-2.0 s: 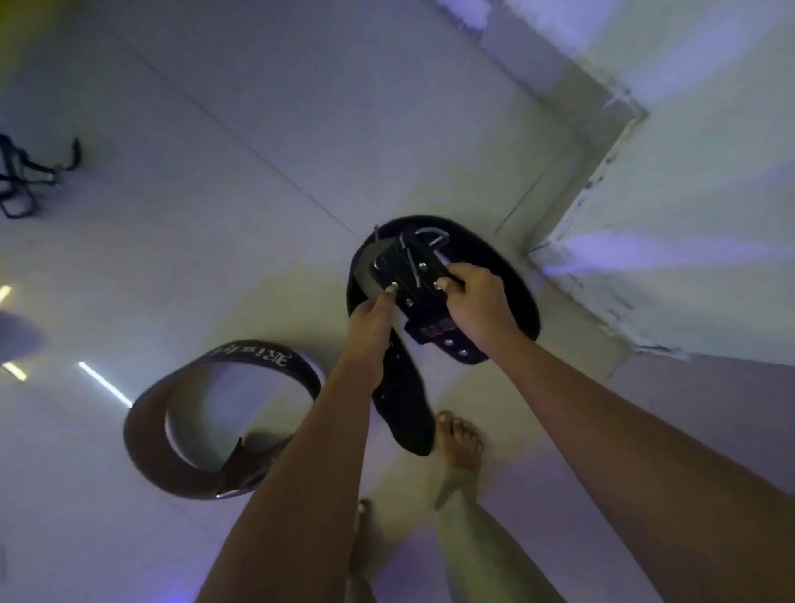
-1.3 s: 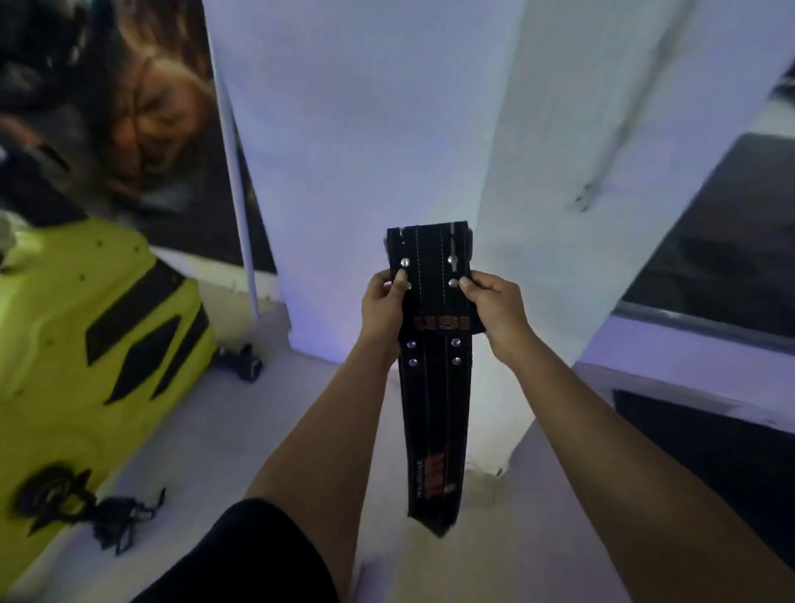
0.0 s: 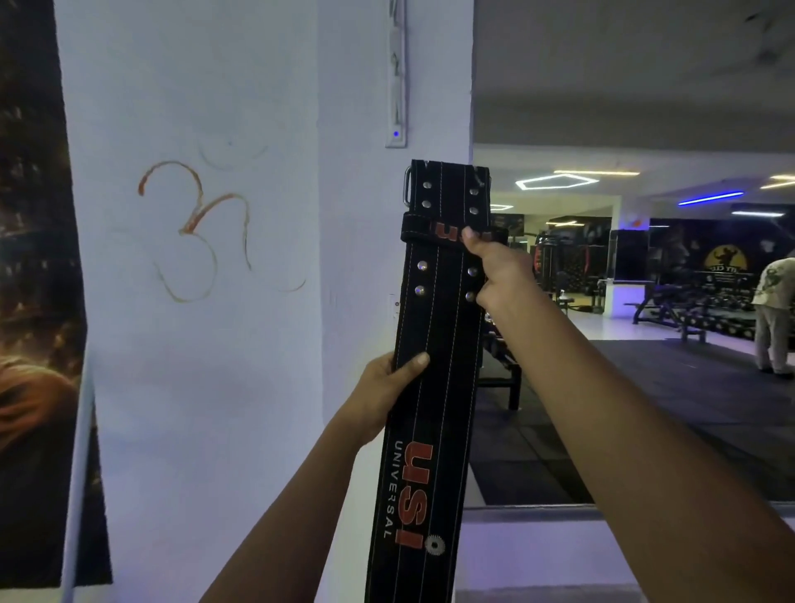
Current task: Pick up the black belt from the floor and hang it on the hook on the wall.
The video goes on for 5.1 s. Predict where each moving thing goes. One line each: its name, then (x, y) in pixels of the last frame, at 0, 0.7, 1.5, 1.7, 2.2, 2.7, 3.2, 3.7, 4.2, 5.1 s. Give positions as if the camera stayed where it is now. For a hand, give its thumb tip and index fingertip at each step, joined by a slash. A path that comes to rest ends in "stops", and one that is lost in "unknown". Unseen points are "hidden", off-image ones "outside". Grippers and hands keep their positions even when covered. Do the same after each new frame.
black USI weightlifting belt: (432, 404) (432, 399) (448, 381) (443, 385) (435, 401) (433, 406) (419, 423) (414, 411) (413, 332) (400, 268)
left hand: (428, 358)/(435, 361) (416, 289)/(439, 307) (425, 194)/(429, 207) (421, 183)/(427, 197) (414, 205)/(418, 219) (417, 241)/(414, 236) (409, 277)/(413, 264) (371, 190)/(404, 210) (355, 153)/(375, 153) (362, 126)/(378, 134)
right hand: (456, 229)/(469, 243) (459, 232)/(468, 237) (453, 337)/(452, 317) (453, 354)/(455, 334) (461, 307)/(461, 297) (451, 219)/(453, 239) (488, 179)/(463, 206) (458, 201)/(448, 210) (441, 146)/(432, 164) (427, 131)/(422, 146)

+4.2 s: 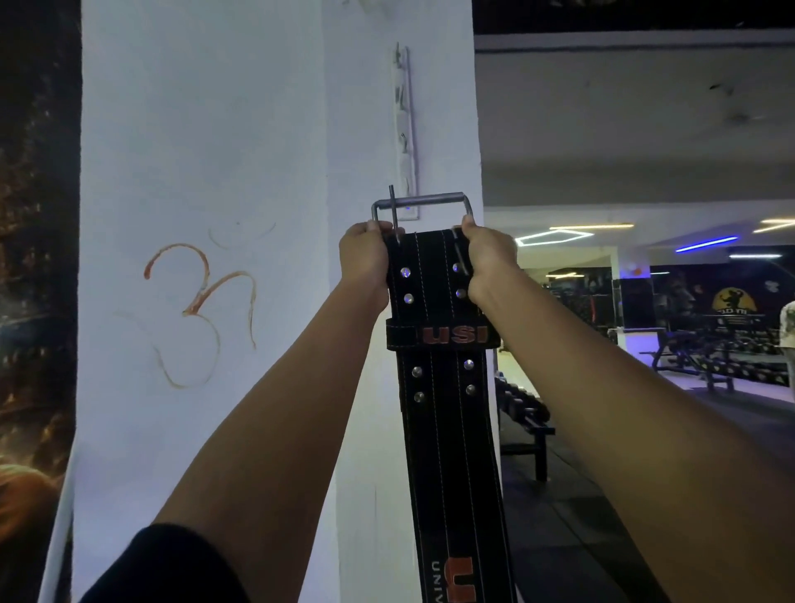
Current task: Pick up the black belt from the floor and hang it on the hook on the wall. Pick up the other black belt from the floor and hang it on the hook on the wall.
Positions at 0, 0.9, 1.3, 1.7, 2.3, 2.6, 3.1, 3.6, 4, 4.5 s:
black USI weightlifting belt: (447, 429) (418, 345) (419, 360) (415, 402) (398, 470) (392, 339) stops
left hand: (370, 229)/(392, 229) (372, 201)/(389, 208) (400, 236)/(398, 229) (409, 342)/(411, 345) (394, 491)/(385, 488) outside outside unknown
right hand: (462, 217)/(453, 236) (440, 202)/(436, 216) (436, 231)/(431, 236) (435, 325)/(428, 334) (431, 483)/(438, 471) outside outside unknown

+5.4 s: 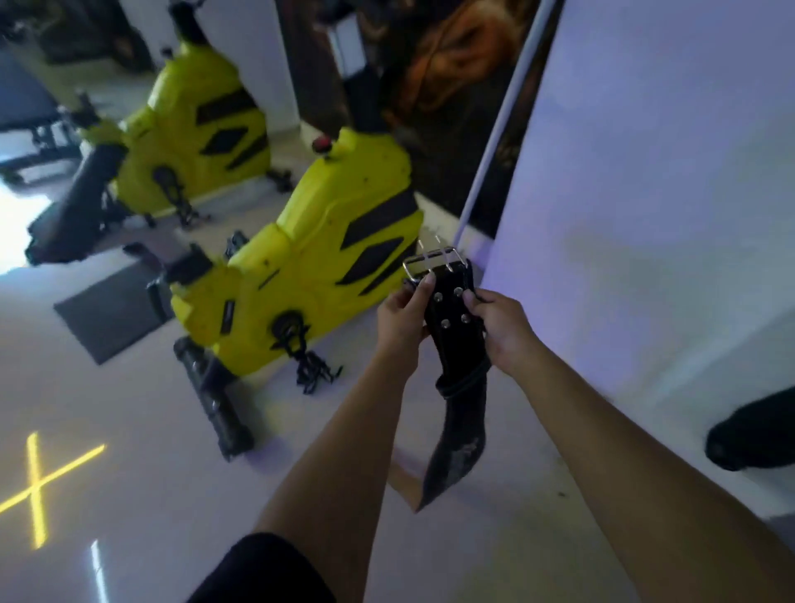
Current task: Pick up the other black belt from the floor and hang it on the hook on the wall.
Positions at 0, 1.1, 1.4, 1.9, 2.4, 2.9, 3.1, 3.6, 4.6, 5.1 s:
black Rishi Fitness belt: (460, 404) outside hidden outside hidden outside hidden outside hidden hidden

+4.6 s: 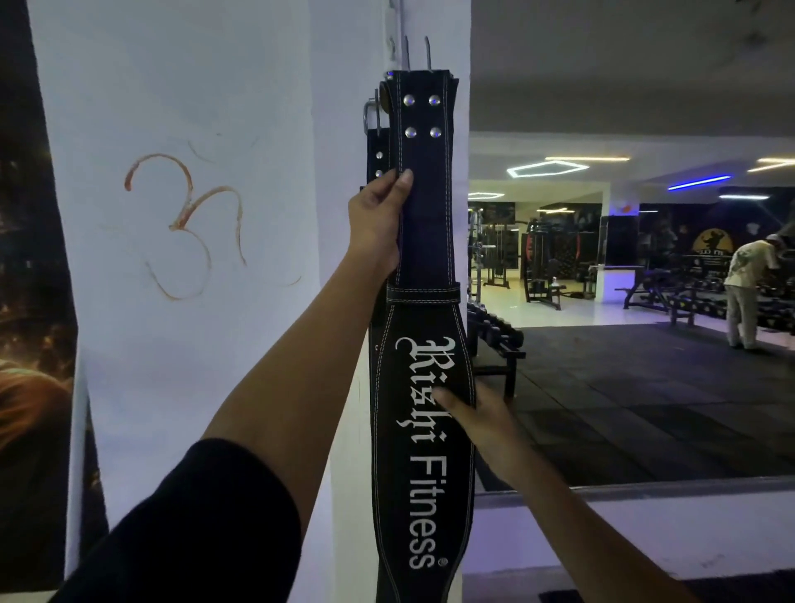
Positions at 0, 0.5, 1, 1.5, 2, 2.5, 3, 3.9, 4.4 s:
black Rishi Fitness belt: (425, 385) (417, 383) (416, 401) (408, 409) (406, 396) (393, 326) (402, 237) (391, 246) (390, 296)
left hand: (412, 183)/(409, 182) (396, 173)/(398, 173) (409, 204)/(413, 201) (392, 214)/(394, 201) (362, 160)/(379, 168) (365, 111)/(378, 123) (375, 26)/(385, 43) (390, 103)/(395, 93) (382, 197)/(371, 178)
right hand: (430, 392)/(431, 380) (441, 442)/(436, 411) (430, 235)/(425, 230) (418, 158)/(416, 174) (410, 153)/(396, 158) (411, 113)/(403, 122) (408, 34)/(409, 48) (400, 102)/(413, 86) (397, 179)/(414, 166)

